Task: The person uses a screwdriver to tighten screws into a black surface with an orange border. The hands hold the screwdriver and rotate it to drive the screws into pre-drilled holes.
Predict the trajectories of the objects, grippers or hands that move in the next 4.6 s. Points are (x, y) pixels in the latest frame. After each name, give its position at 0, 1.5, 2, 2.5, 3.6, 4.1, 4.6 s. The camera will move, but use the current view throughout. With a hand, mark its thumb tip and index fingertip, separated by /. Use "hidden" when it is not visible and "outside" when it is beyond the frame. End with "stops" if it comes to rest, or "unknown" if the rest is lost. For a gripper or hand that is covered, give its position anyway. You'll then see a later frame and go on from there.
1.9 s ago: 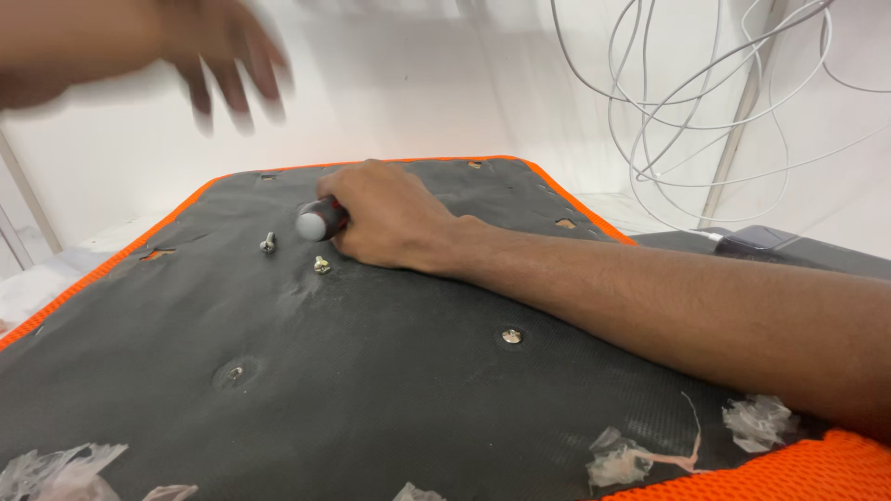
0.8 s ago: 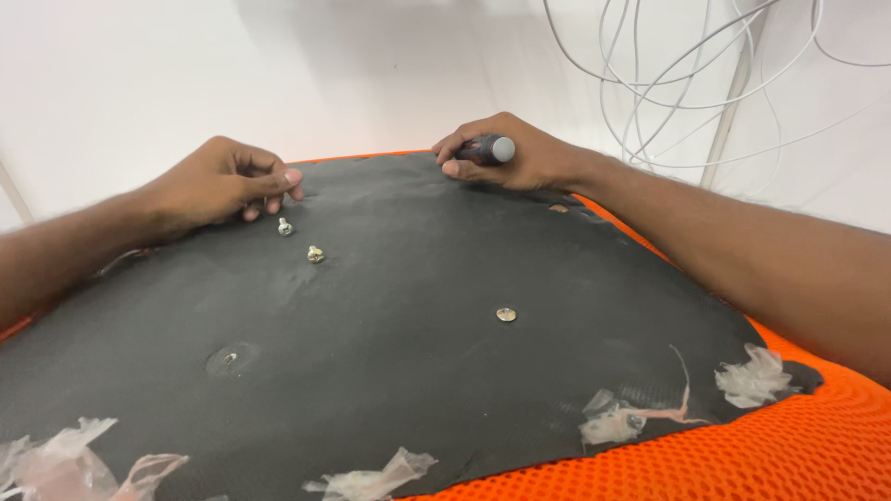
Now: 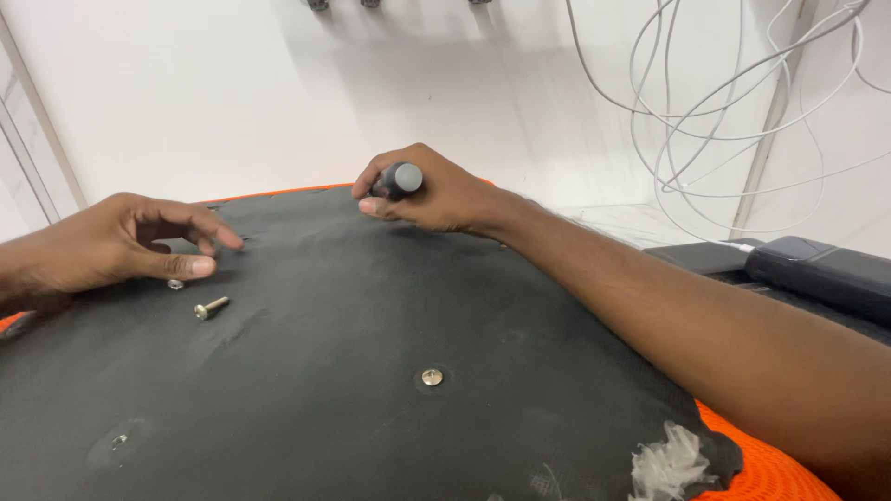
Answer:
red and black screwdriver: (394, 182) (397, 156) (404, 160) (404, 164) (412, 163) (413, 165) (447, 111)
silver screw: (175, 283) (392, 211) (387, 220) (395, 219) (400, 212) (401, 217) (403, 222)
black chair seat with orange border: (327, 341) (348, 335) stops
left hand: (225, 265)/(230, 250) (380, 195)/(382, 200) (371, 202)/(380, 198) (383, 200)/(384, 197) (381, 212)/(381, 180) (395, 212)/(372, 204) (389, 204)/(378, 199)
right hand: (362, 212)/(358, 201) (368, 171)/(380, 175) (374, 172)/(390, 177) (376, 174)/(391, 178) (387, 172)/(406, 171) (387, 174)/(408, 170) (414, 118)/(426, 116)

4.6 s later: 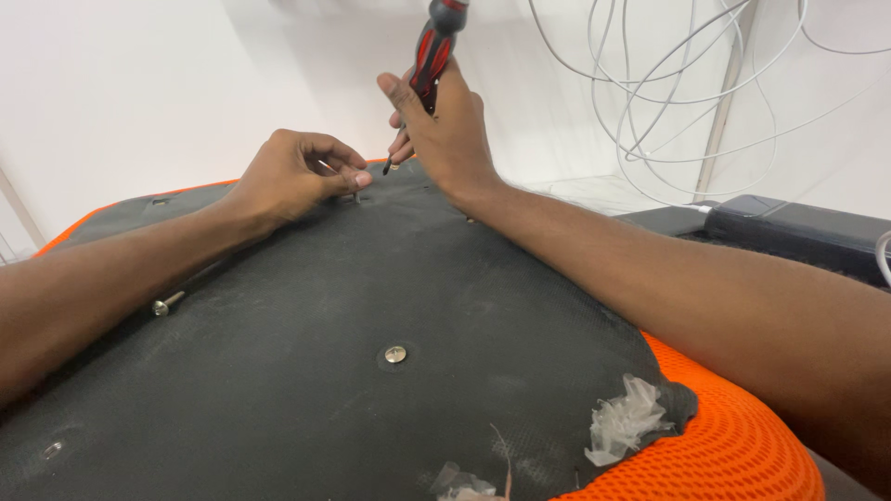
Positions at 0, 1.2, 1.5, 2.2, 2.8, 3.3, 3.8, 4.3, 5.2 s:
red and black screwdriver: (426, 77) (403, 70) (407, 68) (403, 66) (369, 60) (357, 61) (355, 68) (349, 69) (364, 72)
left hand: (367, 183)/(357, 178) (341, 173)/(355, 163) (345, 175)/(357, 166) (348, 171)/(356, 167) (364, 154)/(361, 141) (361, 147)/(372, 149) (366, 143)/(366, 150) stops
right hand: (386, 83)/(406, 84) (367, 67)/(377, 68) (371, 62)/(383, 67) (366, 56)/(383, 69) (329, 41)/(358, 57) (345, 53)/(347, 71) (356, 100)/(354, 98) (343, 109)/(358, 100) (345, 111)/(363, 117)

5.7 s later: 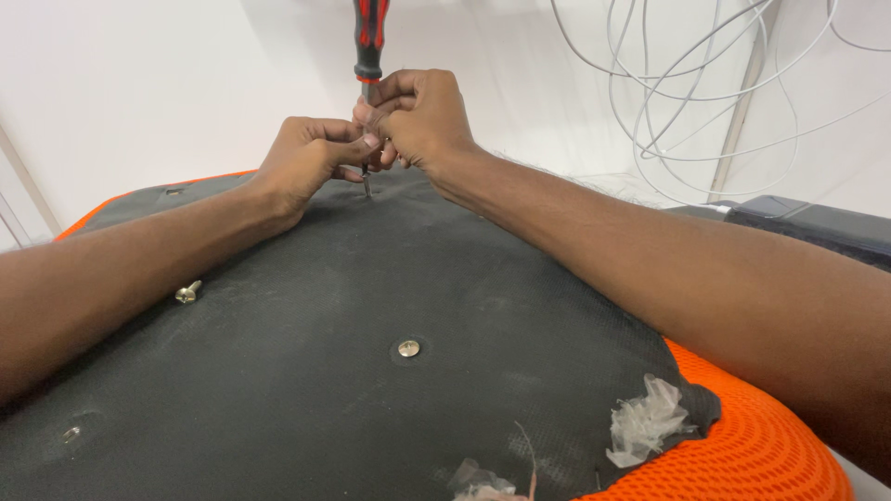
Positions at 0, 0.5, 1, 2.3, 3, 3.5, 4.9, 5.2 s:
red and black screwdriver: (368, 70) (361, 69) (374, 71) (369, 74) (377, 72) (394, 75) (362, 74) (362, 74)
right hand: (363, 108)/(367, 107) (358, 112)/(353, 104) (366, 116)/(368, 108) (352, 114)/(368, 109) (370, 118)/(370, 107) (366, 115)/(386, 114) (348, 119)/(365, 110) (356, 120)/(357, 112)

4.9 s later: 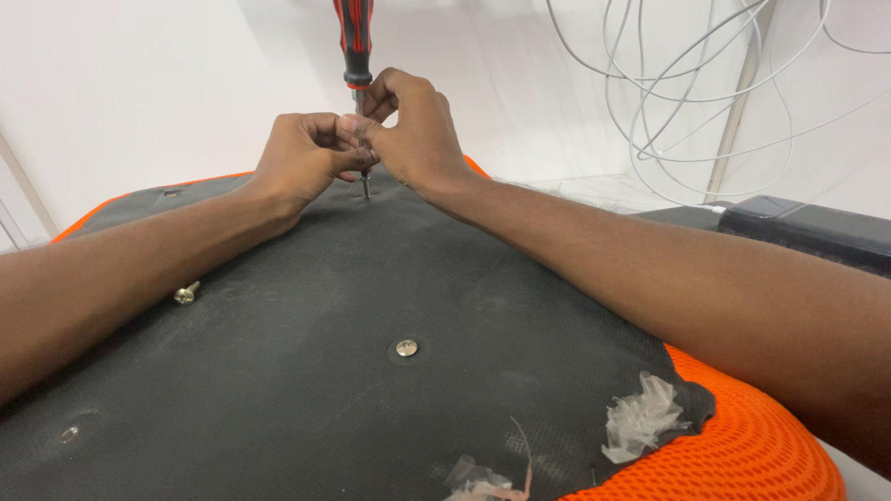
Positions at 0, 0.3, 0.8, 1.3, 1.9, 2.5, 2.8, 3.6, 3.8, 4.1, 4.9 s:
red and black screwdriver: (358, 75) (359, 75) (379, 76) (380, 76) (390, 78) (371, 79) (388, 79) (379, 75) (378, 74) (385, 76) (386, 77)
right hand: (345, 120)/(362, 111) (353, 120)/(353, 112) (365, 121)/(372, 115) (353, 124)/(364, 123) (367, 125)/(361, 131) (353, 127)/(369, 131) (358, 124)/(374, 126) (362, 122)/(378, 128) (356, 115)/(369, 121) (360, 116)/(367, 125) (347, 116)/(371, 126)

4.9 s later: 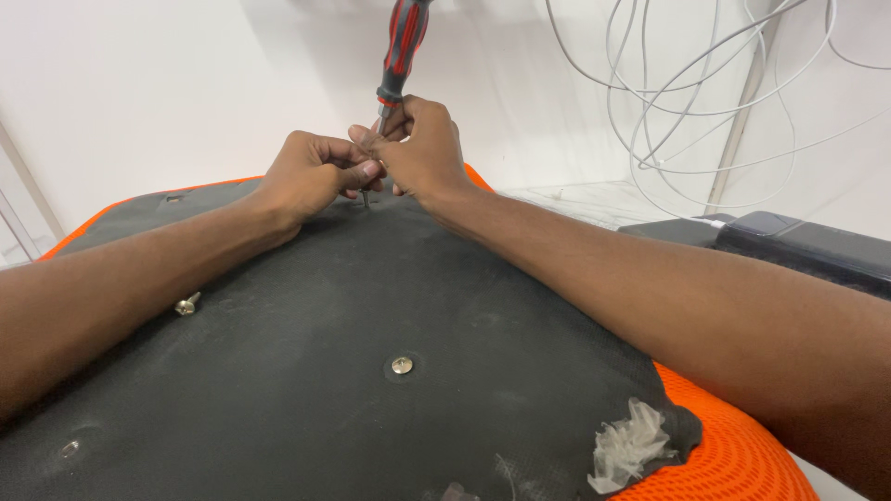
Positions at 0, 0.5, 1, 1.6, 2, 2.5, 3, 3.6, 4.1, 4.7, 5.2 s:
red and black screwdriver: (391, 89) (392, 91) (390, 91) (387, 89) (398, 92) (392, 92) (393, 96) (415, 97) (362, 243) (314, 164) (337, 130)
left hand: (374, 167)/(379, 177) (383, 169)/(372, 179) (377, 172)/(370, 176) (380, 170)/(372, 169) (373, 170)/(371, 158) (389, 172)/(379, 156) (379, 176)/(374, 148) (378, 176)/(368, 150) (385, 179)/(364, 191) (340, 178)/(334, 182) (346, 175)/(336, 184)
right hand: (352, 127)/(376, 137) (353, 131)/(378, 138) (351, 124)/(365, 134) (364, 133)/(380, 138) (377, 130)/(373, 134) (368, 134)/(382, 139) (369, 144)/(361, 142) (366, 143)/(387, 155) (388, 152)/(385, 160) (338, 180)/(319, 147) (333, 140)/(339, 115)

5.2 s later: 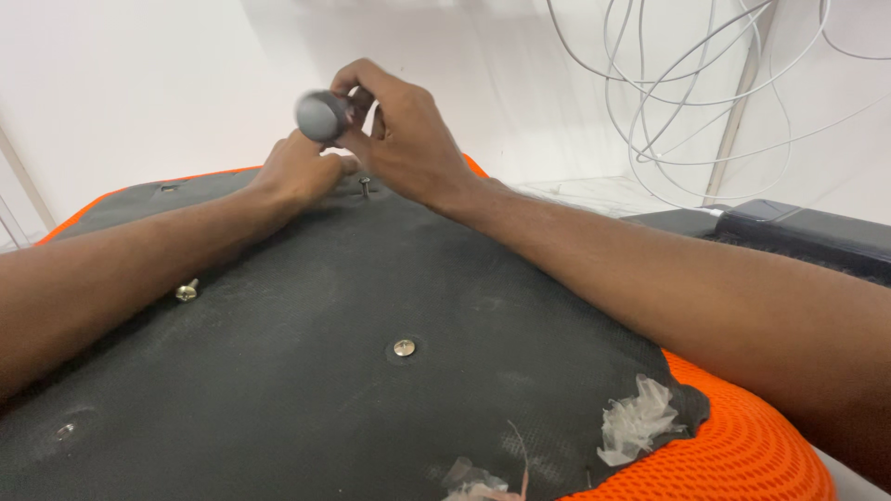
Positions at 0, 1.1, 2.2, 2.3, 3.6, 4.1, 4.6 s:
red and black screwdriver: (334, 116) (410, 82) (375, 79) (372, 79) (381, 79) stops
left hand: (344, 165)/(334, 174) (350, 157)/(369, 144) (380, 154)/(368, 156) (377, 156)/(369, 159) (370, 147)/(377, 163) (379, 154)/(373, 162) (372, 143)/(380, 164)
right hand: (331, 126)/(337, 100) (370, 75)/(380, 127) (359, 111)/(374, 123) (358, 113)/(374, 124) (375, 114)/(364, 111) (362, 120)/(376, 121) (373, 122)/(371, 122)

